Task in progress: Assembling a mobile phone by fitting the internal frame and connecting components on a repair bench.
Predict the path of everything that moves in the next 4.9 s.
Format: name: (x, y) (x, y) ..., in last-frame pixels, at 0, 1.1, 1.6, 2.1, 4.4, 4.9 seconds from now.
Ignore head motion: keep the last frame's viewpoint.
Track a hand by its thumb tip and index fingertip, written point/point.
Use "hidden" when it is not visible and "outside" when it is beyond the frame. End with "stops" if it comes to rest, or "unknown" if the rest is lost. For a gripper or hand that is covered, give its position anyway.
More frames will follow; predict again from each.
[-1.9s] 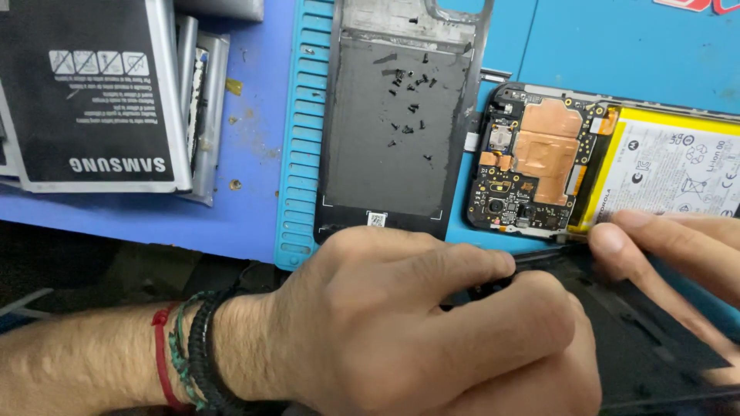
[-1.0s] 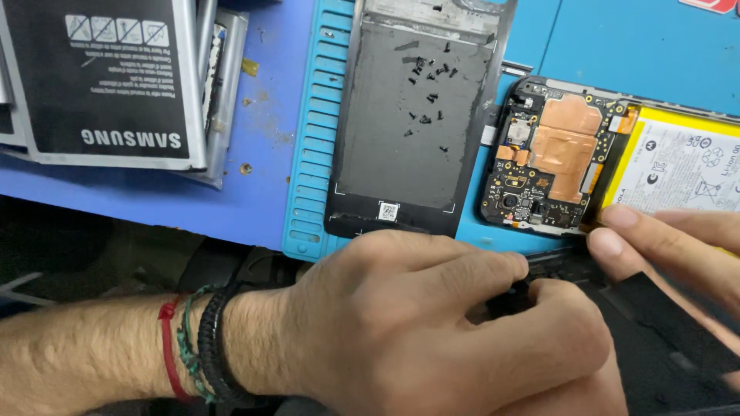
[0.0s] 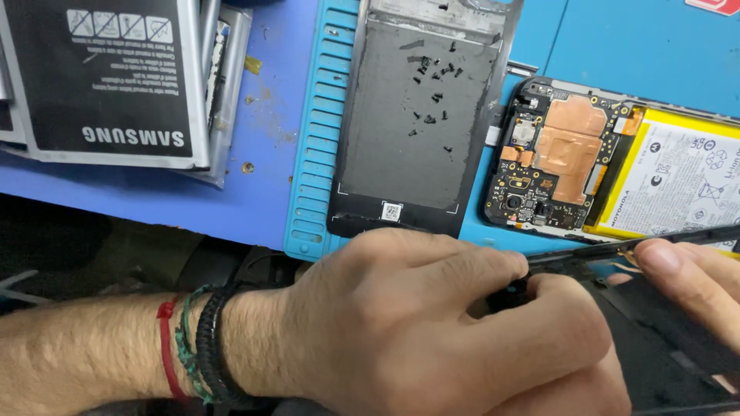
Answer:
black inner phone frame with camera cover: (676, 314) (666, 314) (667, 318) (660, 310) (685, 294) outside
left hand: (587, 309)/(522, 345) (595, 311)/(521, 335) (598, 316)/(523, 339) (604, 309)/(523, 338) (568, 248)/(544, 300) (662, 281)/(677, 210)
right hand: (658, 318)/(663, 262) (621, 280)/(621, 236) (615, 276)/(618, 231) unknown

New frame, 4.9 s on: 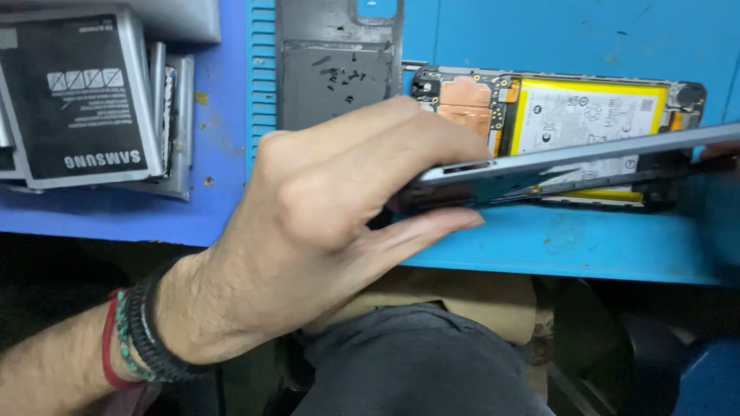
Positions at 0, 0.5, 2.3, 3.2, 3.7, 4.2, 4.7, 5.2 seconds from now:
opened phone with yellow-edged battery: (553, 131) (553, 131) (553, 131) (553, 131) (553, 131) (553, 131) (553, 131) (562, 156)
black inner phone frame with camera cover: (578, 171) (583, 157) (554, 157) (552, 163) (652, 182) (702, 202) (544, 162) (565, 164)
left hand: (485, 213)/(477, 158) (520, 206)/(512, 94) (465, 227)/(482, 63) (528, 267)/(569, 94) (609, 223)/(592, 151) (678, 150)/(639, 181) (532, 235)/(594, 53) (516, 228)/(553, 95)

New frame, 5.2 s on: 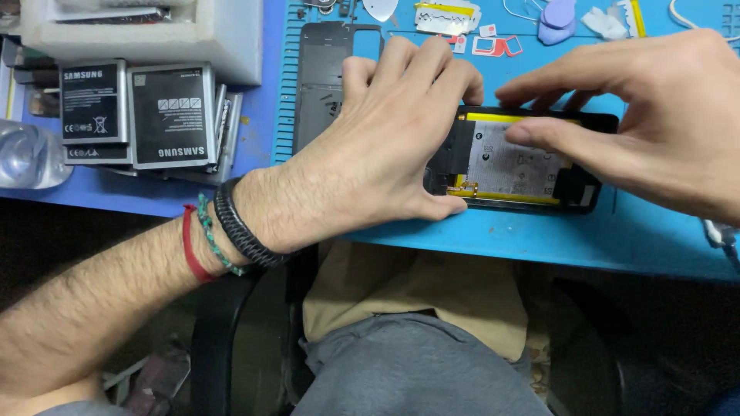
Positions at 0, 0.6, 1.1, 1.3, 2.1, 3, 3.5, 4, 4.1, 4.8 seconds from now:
opened phone with yellow-edged battery: (497, 157) (513, 54) (502, 80) (503, 80) (533, 97) (535, 104) (525, 112) (518, 132) (520, 132) (541, 130)
black inner phone frame with camera cover: (488, 157) (520, 38) (503, 67) (506, 66) (542, 77) (538, 89) (526, 102) (517, 122) (519, 122) (539, 122)
left hand: (462, 210)/(466, 105) (473, 12)/outside (508, 31)/outside (503, 30)/outside (535, 12)/outside outside outside outside/(534, 9) outside/(546, 2) outside/(515, 28)
right hand: (510, 130)/(503, 93) (573, 47)/(571, 12) (551, 65)/(557, 23) (547, 65)/(558, 26) (575, 49)/(589, 7) (565, 58)/(565, 12) (548, 66)/(545, 37) (534, 83)/(544, 71) (537, 82)/(545, 70) (548, 70)/(545, 50)

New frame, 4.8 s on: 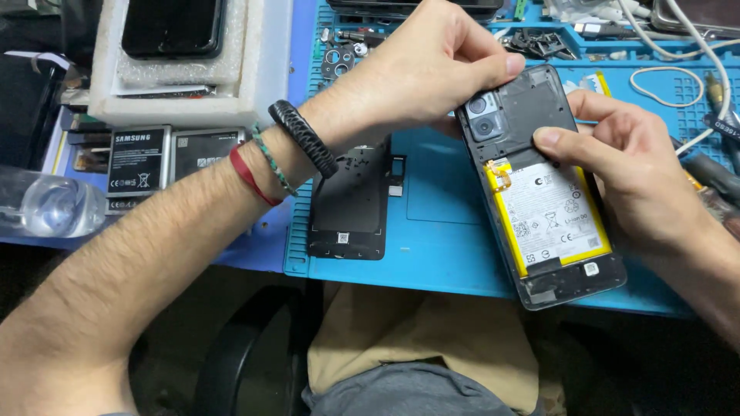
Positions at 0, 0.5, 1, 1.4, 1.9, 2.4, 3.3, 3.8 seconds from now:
opened phone with yellow-edged battery: (538, 185) (512, 185) (547, 134) (550, 130) (557, 122) (541, 107) (517, 53) (544, 42)
black inner phone frame with camera cover: (535, 179) (511, 179) (548, 128) (551, 124) (558, 116) (542, 102) (518, 48) (545, 38)
left hand: (530, 58)/(509, 105) (556, 65)/(535, 87) (520, 10)/(524, 39) (512, 89)/(509, 95) (513, 104)/(523, 112) (490, 115)/(503, 119) (475, 106)/(491, 105) (483, 131)/(497, 134)
right hand: (539, 137)/(535, 120) (534, 137)/(529, 133) (604, 82)/(580, 104) (616, 78)/(589, 82) (627, 71)/(600, 89) (593, 89)/(554, 80) (544, 143)/(526, 130) (549, 134)/(539, 127)

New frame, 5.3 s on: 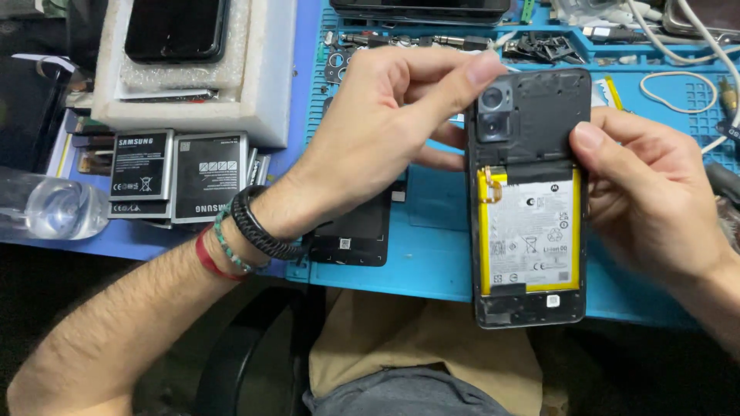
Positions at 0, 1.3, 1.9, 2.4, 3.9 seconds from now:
opened phone with yellow-edged battery: (528, 196) (557, 231) (553, 228) (534, 197) (541, 220)
black inner phone frame with camera cover: (528, 192) (555, 227) (549, 223) (528, 195) (538, 216)
left hand: (491, 78)/(510, 98) (538, 118)/(524, 167) (527, 109)/(510, 145) (484, 76)/(441, 120) (511, 224)/(528, 213)
right hand: (581, 135)/(557, 154) (542, 162)/(531, 177) (549, 150)/(540, 185) (550, 145)/(530, 151) (552, 220)/(488, 225)

